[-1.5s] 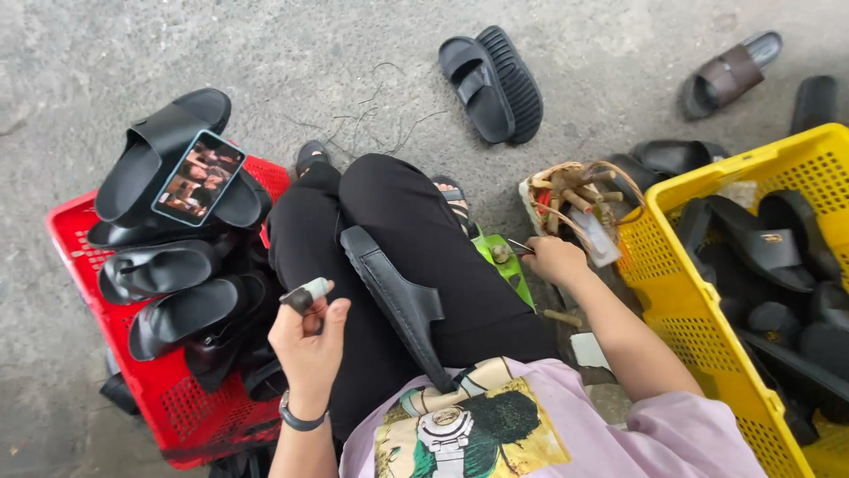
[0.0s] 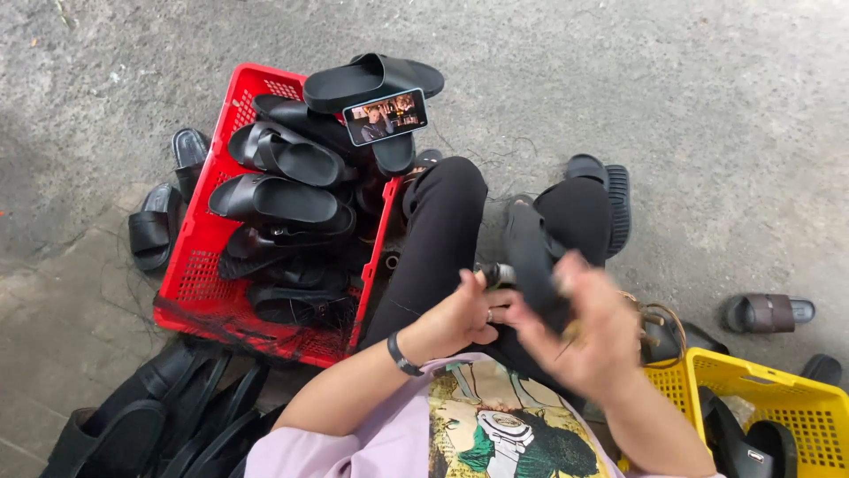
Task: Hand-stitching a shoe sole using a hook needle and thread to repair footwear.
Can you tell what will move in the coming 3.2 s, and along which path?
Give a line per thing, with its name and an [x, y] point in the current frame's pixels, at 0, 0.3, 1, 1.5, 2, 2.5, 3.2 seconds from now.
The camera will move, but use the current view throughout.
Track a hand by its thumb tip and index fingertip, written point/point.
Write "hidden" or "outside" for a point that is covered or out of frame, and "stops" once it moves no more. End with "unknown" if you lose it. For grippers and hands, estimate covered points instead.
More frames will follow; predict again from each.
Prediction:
black slide sandal with ridged sole: [535, 266] [507, 255] [504, 258] [501, 268] [505, 262] [503, 259] [502, 271]
wooden-handled hook needle: [570, 333] [555, 325] [529, 310] hidden hidden hidden [530, 344]
left hand: [461, 268]/[491, 282] [496, 307]/[488, 257] [507, 345]/[473, 307] [506, 359]/[481, 302] [501, 346]/[490, 284] [506, 350]/[475, 316] [488, 376]/[474, 367]
right hand: [523, 315]/[567, 275] [526, 356]/[523, 333] [505, 304]/[515, 275] [552, 340]/[541, 318] [533, 347]/[507, 323] [509, 348]/[509, 330] [566, 359]/[553, 349]

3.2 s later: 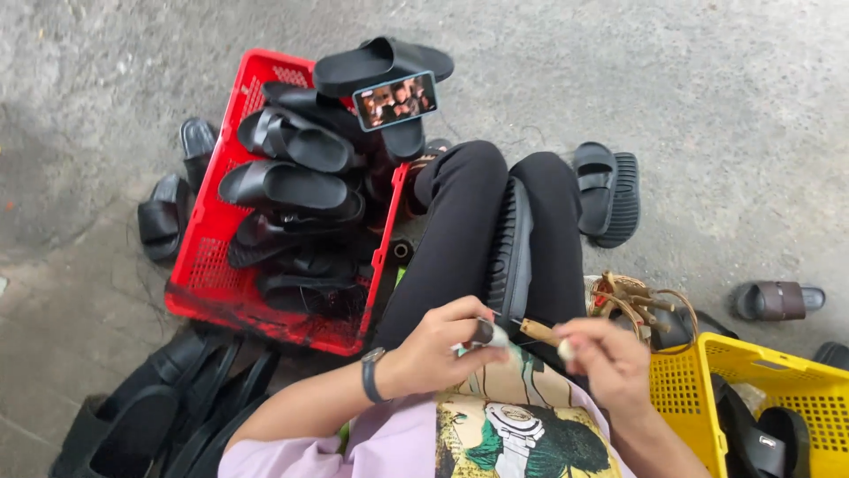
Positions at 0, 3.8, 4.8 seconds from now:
wooden-handled hook needle: [539, 332] [549, 351] [549, 352]
left hand: [501, 356]/[487, 347] [41, 259]/[23, 224] [308, 262]/[307, 263]
right hand: [577, 344]/[563, 334] [689, 239]/[682, 236] [555, 319]/[549, 311]

